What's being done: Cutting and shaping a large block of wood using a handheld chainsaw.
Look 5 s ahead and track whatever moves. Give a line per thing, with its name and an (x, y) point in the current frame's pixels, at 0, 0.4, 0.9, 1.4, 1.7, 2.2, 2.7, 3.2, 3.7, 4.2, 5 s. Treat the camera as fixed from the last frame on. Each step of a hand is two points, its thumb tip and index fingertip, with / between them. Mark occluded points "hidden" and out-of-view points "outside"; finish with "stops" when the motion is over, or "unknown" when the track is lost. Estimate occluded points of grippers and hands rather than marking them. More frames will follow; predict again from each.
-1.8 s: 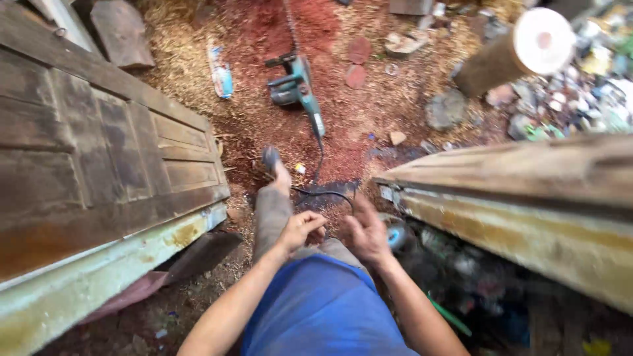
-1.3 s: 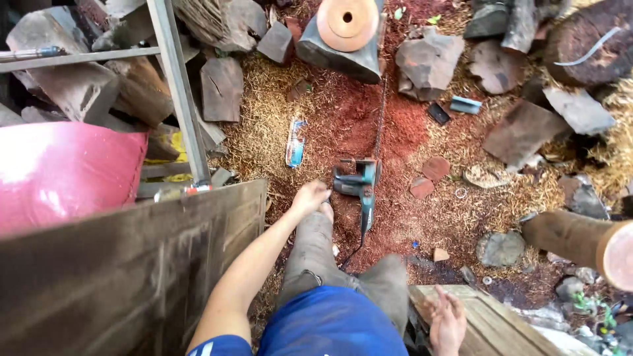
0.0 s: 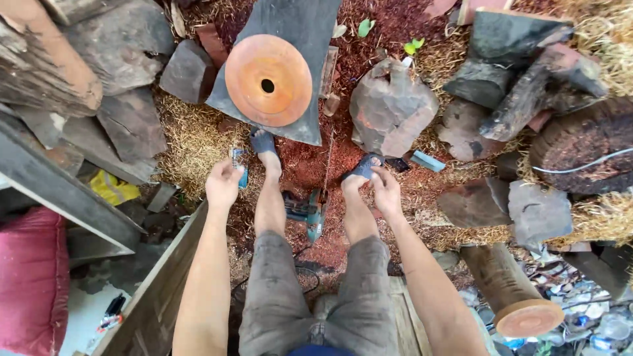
round wooden disc with a hole: (268, 82) (268, 82) (308, 75) (310, 81) (316, 91) (325, 107) (290, 132) (269, 136) (277, 130) (274, 122) (256, 99)
thin metal nail: hidden (360, 119) (355, 97) (356, 97) (351, 89) (343, 73) (304, 99) (290, 91) (275, 81) (260, 71) (298, 78)
left hand: (241, 171)/(231, 164) (262, 77)/(234, 57) (290, 75)/(269, 47) (277, 74)/(248, 54) (248, 109)/(232, 117) (292, 139)/(281, 138) (269, 168)/(255, 165) (252, 167)/(237, 169) (297, 159)/(283, 126) (294, 151)/(282, 117) (284, 128)/(266, 92)
right hand: (377, 177)/(374, 170) (347, 120)/(353, 110) (345, 97)/(344, 97) (342, 101)/(342, 101) (356, 93)/(359, 85) (332, 89)/(341, 58) (300, 123)/(297, 90) (282, 103)/(287, 88) (278, 75)/(288, 78) (262, 75)/(270, 70) (307, 95)/(311, 91)

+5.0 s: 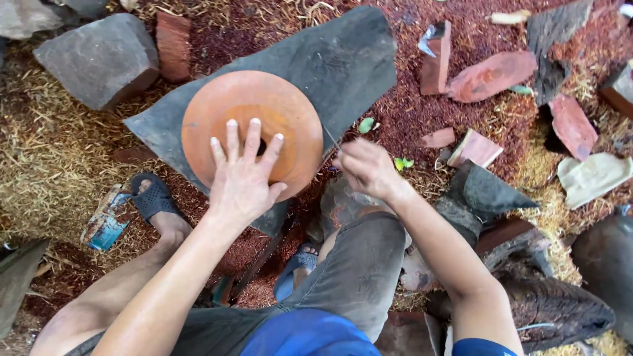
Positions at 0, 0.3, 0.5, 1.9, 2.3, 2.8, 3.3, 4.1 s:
round wooden disc with a hole: (252, 136) (245, 129) (245, 130) (236, 154) (224, 150) (225, 168) (264, 173) outside
thin metal nail: (332, 138) (339, 124) (351, 148) (295, 122) (329, 168) (362, 206) hidden hidden
left hand: (282, 189)/(279, 136) (280, 185)/(272, 128) (279, 186)/(272, 129) (258, 210)/(261, 156) (252, 206)/(252, 151) (251, 223)/(245, 171) (306, 279)/(307, 249) (88, 186)/outside
right hand: (335, 163)/(343, 161) (342, 152)/(348, 145) (350, 168)/(359, 166) (298, 135)/(307, 140) (336, 183)/(343, 191) (371, 196)/(371, 202) (433, 184)/(425, 163) (416, 120)/(413, 113)

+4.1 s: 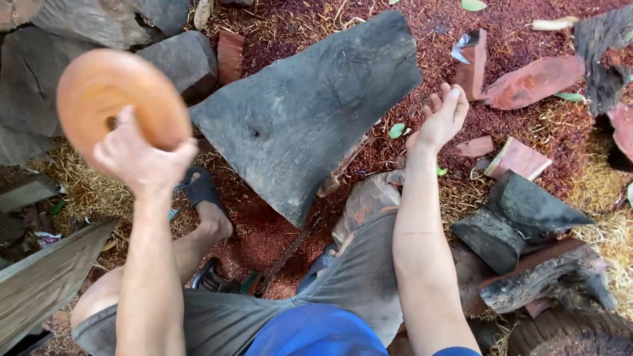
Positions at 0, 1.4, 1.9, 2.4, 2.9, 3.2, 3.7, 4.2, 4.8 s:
teal electric chainsaw: (242, 283) (242, 283) (242, 283) (242, 283) (242, 283) (242, 283) (242, 283) (242, 283) (318, 326)
round wooden disc with a hole: (121, 115) (185, 157) stops
large dark grey wood block: (302, 117) (344, 129) (358, 128) (364, 126) (449, 119) stops
left hand: (186, 144)/(126, 106) (285, 51)/(282, 62) (278, 72)/(274, 87) (275, 60)/(264, 80) (253, 202)/(258, 196) (191, 186)/(191, 192) (169, 163)/(163, 162) (235, 245)/(227, 241) (286, 315)/(270, 298)
right hand: (459, 92)/(458, 87) (453, 185)/(459, 185) (453, 183)/(447, 173) (511, 195)/(528, 173) (245, 221)/(240, 208) (224, 247)/(227, 234) outside outside outside

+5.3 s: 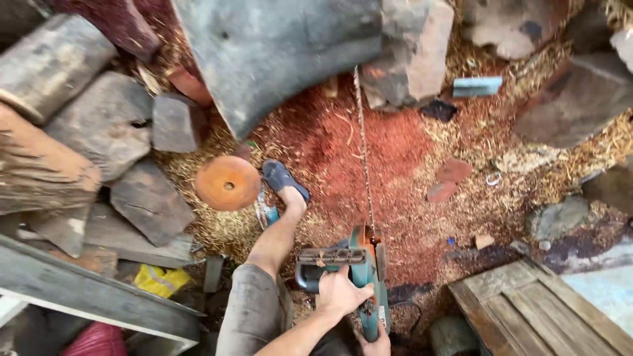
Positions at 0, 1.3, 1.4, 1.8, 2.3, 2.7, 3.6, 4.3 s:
teal electric chainsaw: (362, 267) (291, 147) (281, 129) (263, 68) (273, 70) (273, 74) (301, 161) (299, 163)
left hand: (370, 286)/(346, 271) (299, 152)/(270, 139) (289, 131)/(259, 125) (252, 74)/(219, 16) (242, 66)/(210, 17) (275, 47)/(240, 68) (315, 162)/(302, 154) (312, 171)/(300, 167)
right hand: (355, 330)/(369, 313) (297, 202)/(305, 194) (291, 188)/(299, 181) (282, 142)/(291, 133) (283, 142)/(295, 137) (285, 142)/(296, 136) (304, 213)/(312, 202) (304, 212)/(311, 202)

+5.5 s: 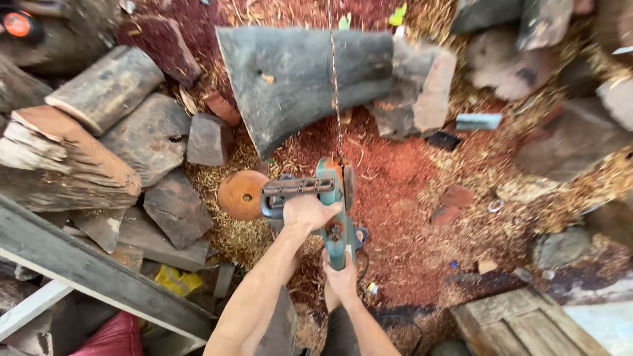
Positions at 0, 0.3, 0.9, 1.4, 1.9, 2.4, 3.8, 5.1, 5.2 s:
teal electric chainsaw: (333, 200) (326, 193) (321, 162) (320, 146) (318, 140) (317, 141) (315, 146) (310, 154) (310, 154)
left hand: (339, 207)/(316, 207) (332, 199)/(309, 199) (330, 162)/(306, 161) (327, 150)/(306, 139) (327, 142)/(305, 143) (326, 142)/(305, 139) (326, 146)/(303, 154) (327, 156)/(306, 154) (327, 156)/(305, 154)
right hand: (324, 263)/(332, 255) (319, 257)/(334, 240) (313, 229)/(325, 222) (318, 220)/(327, 214) (316, 216)/(325, 208) (317, 218)/(325, 211) stops

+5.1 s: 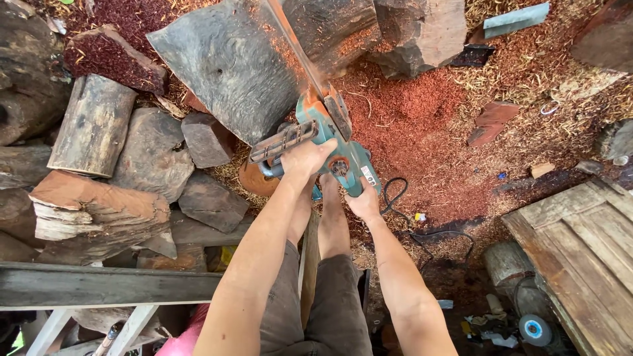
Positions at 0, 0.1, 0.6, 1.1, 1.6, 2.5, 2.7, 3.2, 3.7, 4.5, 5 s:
left hand: (335, 144)/(316, 141) (336, 144)/(315, 141) (337, 148)/(319, 145) (335, 150)/(318, 146) (334, 150)/(316, 151) (334, 149)/(312, 149) (335, 147)/(314, 142) (332, 140)/(311, 147) (334, 137)/(312, 142) (333, 133)/(311, 137) (332, 131)/(312, 141)

